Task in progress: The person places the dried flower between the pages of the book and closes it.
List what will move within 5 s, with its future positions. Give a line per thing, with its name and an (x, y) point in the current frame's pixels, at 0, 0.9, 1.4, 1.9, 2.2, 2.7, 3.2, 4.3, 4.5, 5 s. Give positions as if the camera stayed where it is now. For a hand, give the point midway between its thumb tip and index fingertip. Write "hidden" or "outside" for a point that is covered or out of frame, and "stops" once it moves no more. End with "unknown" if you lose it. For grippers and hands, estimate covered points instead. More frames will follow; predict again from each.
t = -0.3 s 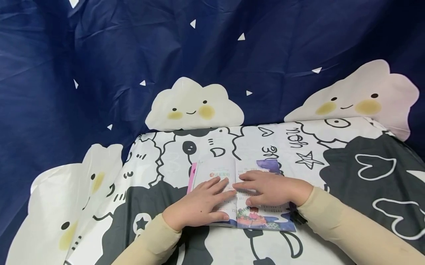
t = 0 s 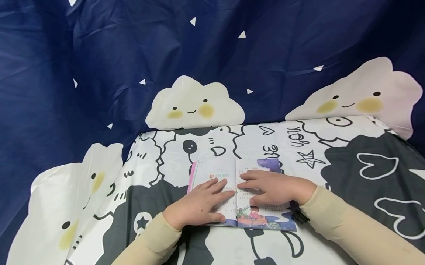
red dried flower: (307, 201) (307, 201) (307, 201) (307, 201) (308, 200) (307, 199) (302, 192) (266, 185) (261, 188) (259, 187)
right hand: (248, 194) (292, 187) (306, 193) (312, 200) (314, 199) (315, 197) (308, 190) (271, 182) (267, 185) (263, 185)

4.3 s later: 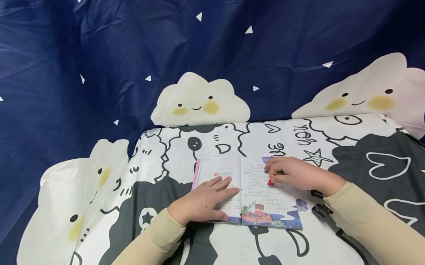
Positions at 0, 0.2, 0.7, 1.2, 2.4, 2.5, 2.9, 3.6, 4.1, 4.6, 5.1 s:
right hand: (277, 181) (272, 183) (268, 183) (266, 177) (279, 165) (279, 165) (281, 164) (287, 161) (284, 156) (285, 158) (274, 156)

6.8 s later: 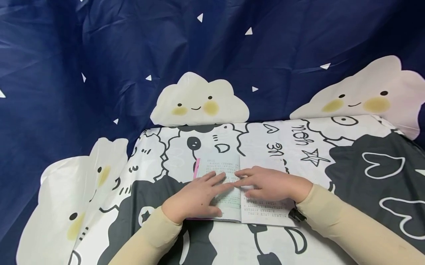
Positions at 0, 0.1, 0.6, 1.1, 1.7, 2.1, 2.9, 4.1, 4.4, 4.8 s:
purple dried flower: (298, 202) (298, 202) (298, 202) (298, 202) (298, 202) (299, 202) (300, 205) (272, 178) (263, 182) (260, 178)
right hand: (244, 189) (245, 189) (247, 187) (271, 174) (301, 191) (304, 198) (306, 197) (282, 177) (271, 177) (268, 173)

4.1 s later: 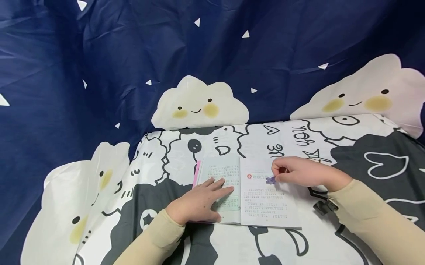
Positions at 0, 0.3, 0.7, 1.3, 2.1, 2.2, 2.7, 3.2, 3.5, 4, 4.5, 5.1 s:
pink children's book: (241, 191) (241, 191) (241, 191) (241, 191) (241, 191) (241, 191) (241, 190) (242, 187) (245, 185) (258, 186) (265, 189) hidden
purple dried flower: (271, 180) (262, 183) (260, 179) (261, 179) (261, 179) (261, 179) (261, 179) (261, 179) (261, 179) (261, 179) hidden hidden
right hand: (281, 178) (271, 179) (268, 174) (268, 174) (273, 169) (278, 167) (286, 174) (286, 174) (286, 174) (285, 173) (287, 167) unknown

